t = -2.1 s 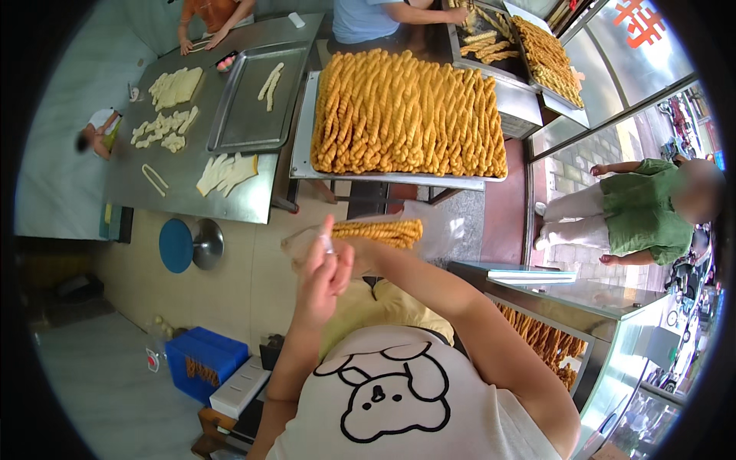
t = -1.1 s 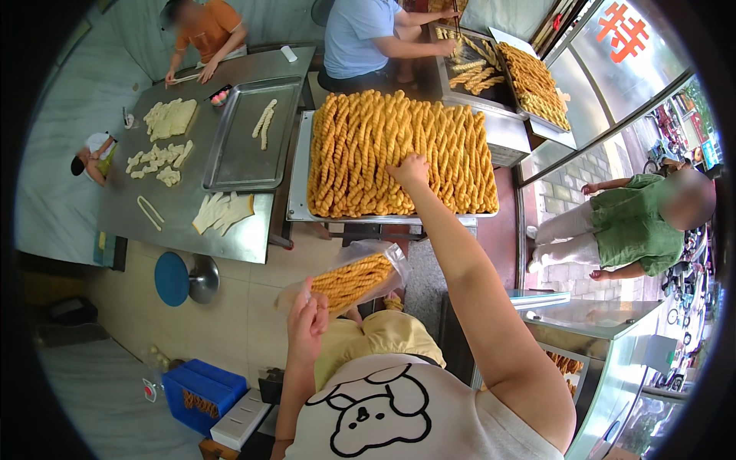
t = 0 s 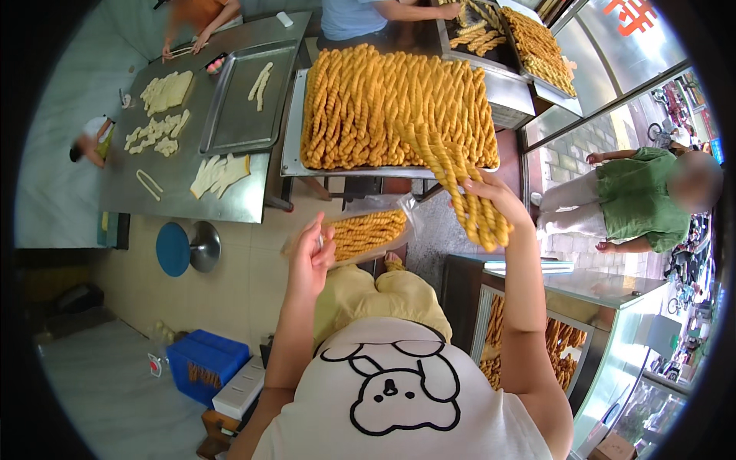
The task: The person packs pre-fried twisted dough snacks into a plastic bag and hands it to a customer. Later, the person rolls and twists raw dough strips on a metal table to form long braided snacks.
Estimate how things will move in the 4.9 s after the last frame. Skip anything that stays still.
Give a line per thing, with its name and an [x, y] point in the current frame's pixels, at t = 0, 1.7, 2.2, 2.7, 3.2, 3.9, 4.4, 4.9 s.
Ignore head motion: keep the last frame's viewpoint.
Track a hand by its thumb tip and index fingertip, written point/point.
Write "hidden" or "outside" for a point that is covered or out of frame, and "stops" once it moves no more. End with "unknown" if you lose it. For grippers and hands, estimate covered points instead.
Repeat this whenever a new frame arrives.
clear plastic bag: [359, 233] [334, 250] [370, 248] [432, 248] [497, 227] [612, 188] [553, 125] [564, 119]
left hand: [313, 227]/[324, 209] [270, 256]/[296, 244] [321, 234]/[333, 241] [386, 217]/[398, 225] [471, 205]/[475, 213] [605, 156]/[606, 164] [589, 122]/[592, 130] [555, 107]/[556, 112]
right hand: [468, 181]/[455, 173] [387, 258]/[385, 253] [420, 278]/[420, 271] [466, 269]/[466, 262] [500, 242]/[505, 235] [558, 227]/[563, 232] [577, 199]/[582, 204] [578, 153]/[583, 154]

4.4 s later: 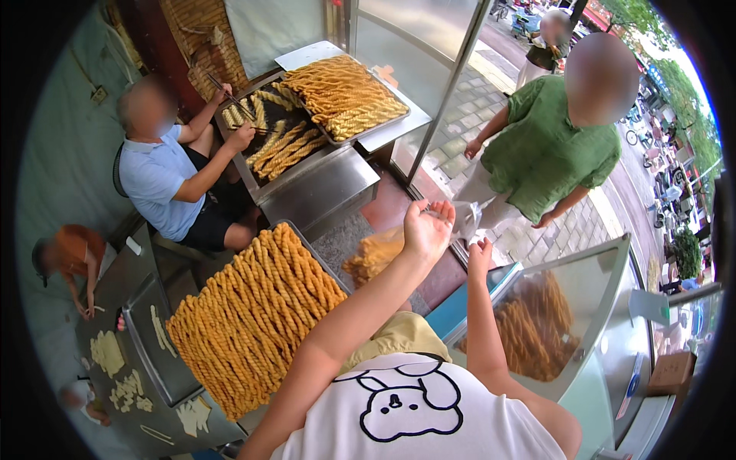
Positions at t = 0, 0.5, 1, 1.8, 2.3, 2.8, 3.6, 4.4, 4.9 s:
clear plastic bag: [379, 253] [401, 194] [398, 186] [379, 194] [372, 191] [373, 187] [372, 185] stops
left hand: [423, 200]/[432, 204] [382, 191]/[387, 194] [373, 191]/[380, 192] [361, 206]/[368, 206] [357, 217]/[363, 215] [359, 211]/[363, 210] [361, 207]/[365, 206] stops
right hand: [475, 243]/[484, 237] [449, 183]/[456, 175] [462, 179]/[465, 170] [408, 129]/[407, 124] [376, 108]/[374, 95] [361, 120]/[353, 114] [345, 132]/[334, 123] [347, 129]/[339, 120] [346, 132]/[340, 117]

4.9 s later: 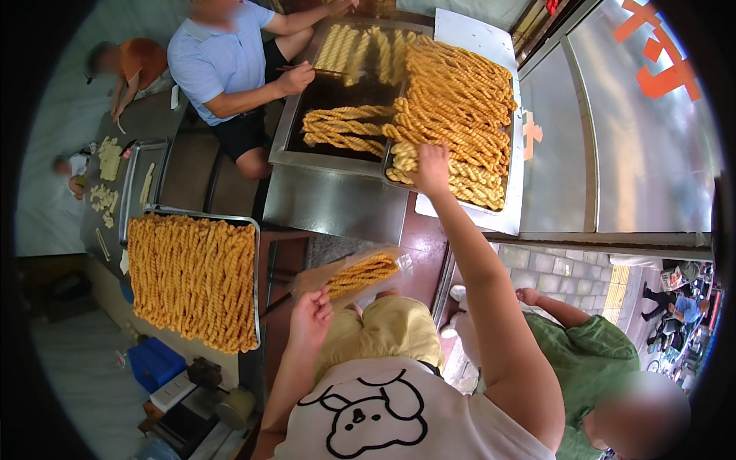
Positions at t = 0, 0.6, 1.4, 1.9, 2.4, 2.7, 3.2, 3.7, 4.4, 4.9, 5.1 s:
clear plastic bag: [355, 274] [348, 286] [347, 314] [345, 305] [354, 280] [357, 276] [356, 277] [356, 279] [352, 281] [352, 290] [350, 297]
bunch of pale dough twists: [446, 175] [521, 235] [361, 298] [346, 307] [356, 283] [358, 279] [359, 280] [360, 280] [356, 283] [355, 293] [353, 297]
bunch of pale dough twists: hidden hidden hidden [448, 182] [448, 182] [448, 182] [448, 182] [448, 182] [445, 182] [538, 189] [537, 226]
left hand: [314, 293]/[328, 287] [310, 291]/[327, 280] [267, 335]/[297, 304] [273, 323]/[301, 303] [285, 314]/[307, 293] [288, 311]/[311, 289] unknown
right hand: [410, 169]/[418, 148] [501, 222]/[526, 204] [309, 322]/[302, 295] [409, 212]/[411, 202] [417, 178]/[421, 156] [418, 176]/[421, 154] [419, 181]/[419, 164] [419, 172]/[420, 163] [420, 176]/[419, 159] [549, 172]/[559, 162] [550, 217]/[551, 195]

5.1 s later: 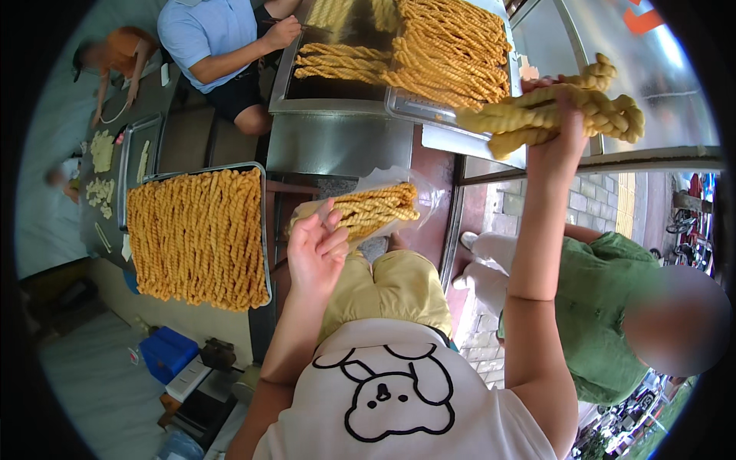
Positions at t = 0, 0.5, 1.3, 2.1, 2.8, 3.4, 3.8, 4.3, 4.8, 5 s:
clear plastic bag: [370, 209] [345, 233] [354, 265] [388, 227] [387, 229] [380, 234] [380, 237] [407, 232] [404, 227] [400, 225]
bunch of pale dough twists: [552, 114] [408, 229] [353, 273] hidden hidden hidden hidden hidden hidden hidden
left hand: [311, 215]/[338, 200] [273, 242]/[314, 215] [270, 266]/[321, 240] [282, 218]/[286, 219] [303, 222]/[314, 216] [293, 230]/[305, 224] [288, 233]/[299, 229] [313, 222]/[327, 219] [315, 221]/[328, 217] [304, 227]/[321, 214]
right hand: [563, 94]/[559, 81] [387, 229]/[389, 201] [438, 228]/[447, 218] [481, 220]/[476, 225] [485, 217]/[479, 223] [483, 211]/[476, 218] [480, 211]/[471, 220] [496, 222]/[486, 228] [499, 212]/[490, 219] [509, 195]/[498, 207]

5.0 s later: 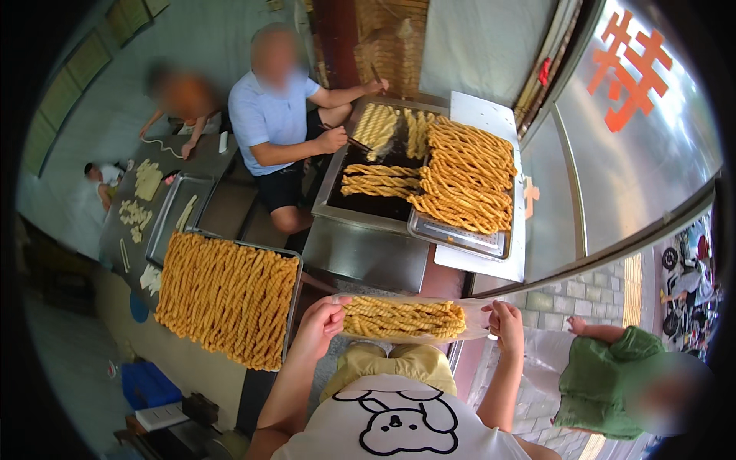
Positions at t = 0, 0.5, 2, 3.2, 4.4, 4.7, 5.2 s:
clear plastic bag: [406, 319] [383, 321] [281, 367] [515, 386] [373, 376] [361, 370] [365, 368]
bunch of long golden dough twists: hidden hidden [171, 294] [550, 413] [494, 353] [493, 345] [488, 341]
left hand: [335, 307]/[349, 301] [333, 331]/[342, 318] [318, 376]/[335, 360] [482, 375]/[501, 359] [416, 375]/[432, 346] [407, 365]/[418, 342] [392, 355]/[405, 334]
right hand: [497, 301]/[487, 311] [485, 272]/[486, 294] [178, 292]/[172, 290] [527, 401]/[545, 393] [466, 357]/[481, 342] [465, 351]/[480, 336] [478, 337]/[492, 324]

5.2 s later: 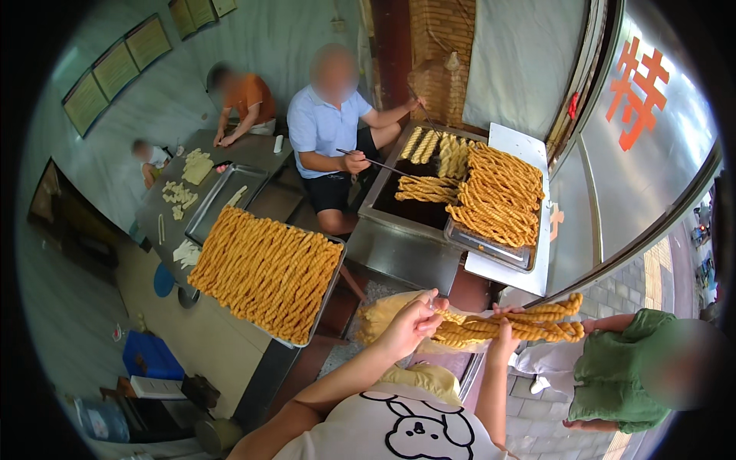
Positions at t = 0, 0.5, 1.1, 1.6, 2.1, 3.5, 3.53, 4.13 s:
clear plastic bag: [403, 321] [401, 315] [427, 314] [477, 326] [476, 329] [555, 373] [559, 374] [568, 392]
bunch of long golden dough twists: [512, 325] [520, 334] [522, 334] [528, 347] [458, 330] [557, 373] [561, 374] [568, 396]
left hand: [428, 311]/[443, 290] [434, 310]/[445, 293] [426, 308]/[448, 288] [433, 299]/[463, 288] [423, 302]/[451, 283] [543, 304]/[547, 310] [551, 305]/[554, 311] [591, 325]/[590, 329]
right hand: [503, 320]/[516, 309] [519, 328]/[531, 320] [513, 328]/[525, 321] [495, 340]/[509, 325] [464, 352]/[475, 329] [567, 420]/[564, 422] [569, 424]/[566, 424] [575, 438]/[571, 436]

